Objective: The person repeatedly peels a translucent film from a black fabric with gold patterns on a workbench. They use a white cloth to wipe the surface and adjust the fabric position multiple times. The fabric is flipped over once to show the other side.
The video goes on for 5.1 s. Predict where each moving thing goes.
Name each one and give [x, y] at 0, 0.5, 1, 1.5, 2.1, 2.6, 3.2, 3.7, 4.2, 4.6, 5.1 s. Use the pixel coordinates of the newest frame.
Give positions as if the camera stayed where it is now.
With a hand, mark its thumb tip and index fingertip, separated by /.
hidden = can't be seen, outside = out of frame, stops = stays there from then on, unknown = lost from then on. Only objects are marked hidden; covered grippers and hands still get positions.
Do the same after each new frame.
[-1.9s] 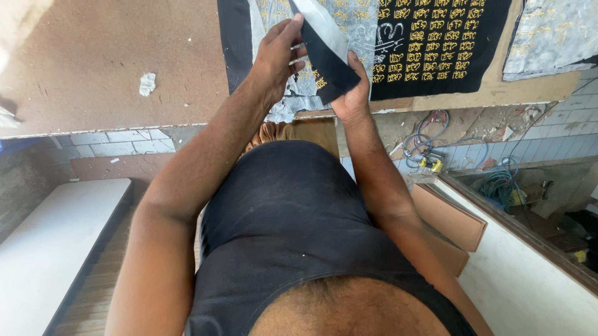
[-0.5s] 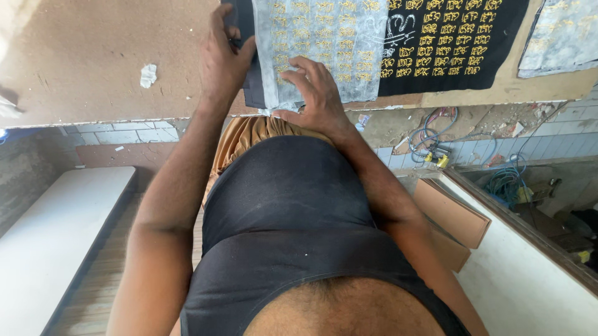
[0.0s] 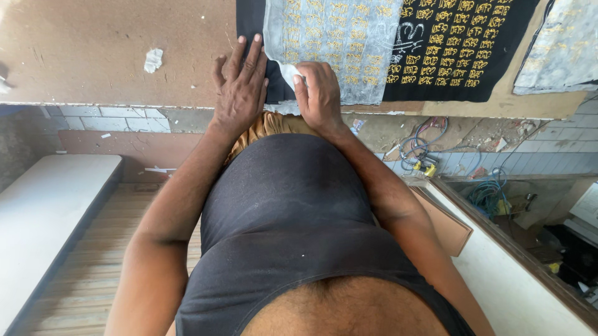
white backing strip: [292, 75] [287, 73] [345, 61] [353, 56] [383, 53] [375, 43] [377, 41] [376, 40] [372, 18] outside hidden
left hand: [264, 78]/[260, 51] [289, 90]/[265, 48] [292, 91]/[267, 47] [301, 94]/[259, 48] [302, 97]/[262, 54] [300, 97]/[260, 53] [302, 96]/[260, 53] [303, 99]/[264, 52] [302, 95]/[265, 50] [290, 81]/[271, 48] [279, 84]/[256, 59]
right hand: [295, 77]/[298, 71] [285, 72]/[292, 74] [356, 24]/[362, 22] [356, 77]/[361, 79] [382, 80]/[384, 84] [366, 93]/[379, 102] [391, 83]/[402, 80] [443, 100]/[441, 104] [379, 50]/[391, 37] outside unknown

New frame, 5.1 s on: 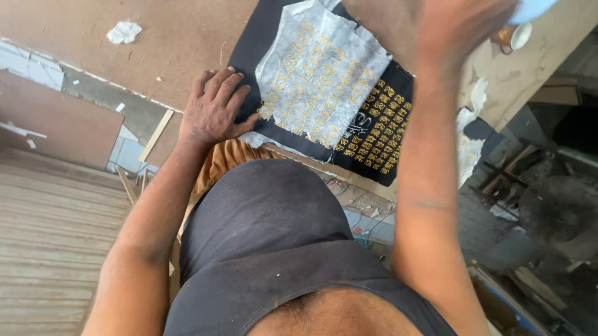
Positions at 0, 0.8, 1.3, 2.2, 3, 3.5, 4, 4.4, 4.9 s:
white backing strip: [285, 33] [308, 14] [357, 30] [345, 67] [357, 90] [455, 82] hidden hidden hidden
left hand: [256, 115]/[244, 86] [256, 115]/[234, 90] [300, 92]/[279, 46] [340, 69]/[315, 5] [348, 67]/[319, 7] [347, 64]/[319, 1] [327, 71]/[300, 17] [323, 79]/[293, 20] [320, 76]/[291, 22]

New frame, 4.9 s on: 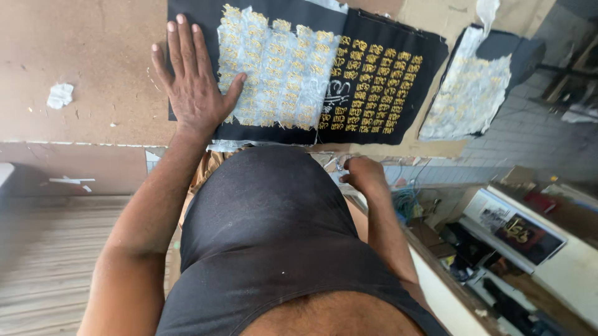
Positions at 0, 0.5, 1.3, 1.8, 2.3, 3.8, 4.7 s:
black fabric with gold embroidery: [327, 79] [327, 79] [342, 88] [339, 87] [329, 81] [297, 70] [327, 70]
left hand: [243, 75]/[191, 29] [313, 120]/[327, 82] [99, 135]/[89, 122] [189, 119]/[183, 102] [277, 79]/[261, 44] [314, 114]/[318, 95] [192, 111]/[173, 68]
right hand: [339, 167]/[340, 160] [319, 156]/[322, 157] [242, 133]/[243, 117] [270, 102]/[271, 103] [325, 134]/[320, 111] [357, 137]/[384, 115] [223, 79]/[228, 78]

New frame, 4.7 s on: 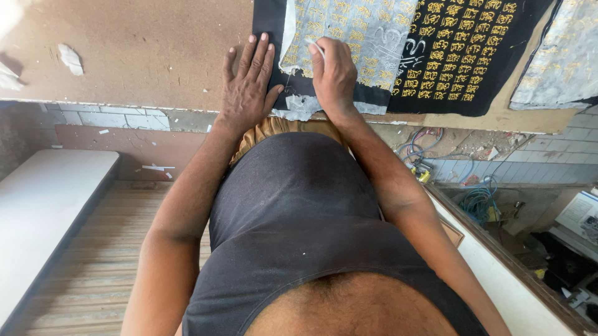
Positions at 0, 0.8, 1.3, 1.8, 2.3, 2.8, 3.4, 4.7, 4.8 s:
white backing strip: [290, 28] [289, 35] outside outside outside outside outside outside outside
left hand: [284, 85]/[270, 42] [288, 96]/[258, 46] [291, 95]/[262, 44] [289, 80]/[262, 33] outside outside outside outside outside
right hand: [313, 50]/[318, 49] [281, 80]/[284, 56] [286, 3]/outside unknown

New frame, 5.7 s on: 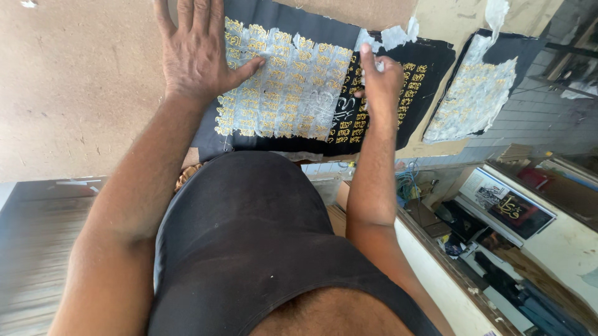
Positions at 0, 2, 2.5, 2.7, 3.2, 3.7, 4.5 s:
left hand: [265, 60]/outside [251, 61]/outside unknown
right hand: [369, 45]/[369, 61] outside [323, 201]/[323, 203] [327, 189]/[332, 192] [254, 157]/[258, 143] [254, 141]/[257, 139] [356, 132]/[367, 99]

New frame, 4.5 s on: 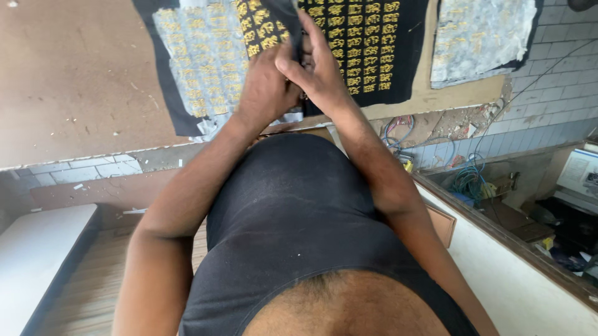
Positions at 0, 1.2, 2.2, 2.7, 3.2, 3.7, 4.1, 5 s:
black fabric with gold embroidery: [304, 47] [283, 56] [285, 61] stops
white backing strip: hidden [235, 117] [227, 90] [289, 88] [340, 101] hidden hidden hidden
left hand: [299, 76]/[291, 40] [158, 103]/[149, 77] [176, 114]/[154, 78] [185, 116]/[158, 78] [187, 117]/[160, 78] [178, 120]/[164, 79] [180, 121]/[167, 78] [221, 123]/[217, 77]
right hand: [291, 61]/[300, 27] [391, 73]/[395, 65] [212, 85]/[222, 82] [270, 89]/[285, 94] [332, 107]/[338, 106] [196, 131]/[204, 108] [234, 145]/[238, 140] [237, 115]/[239, 114]

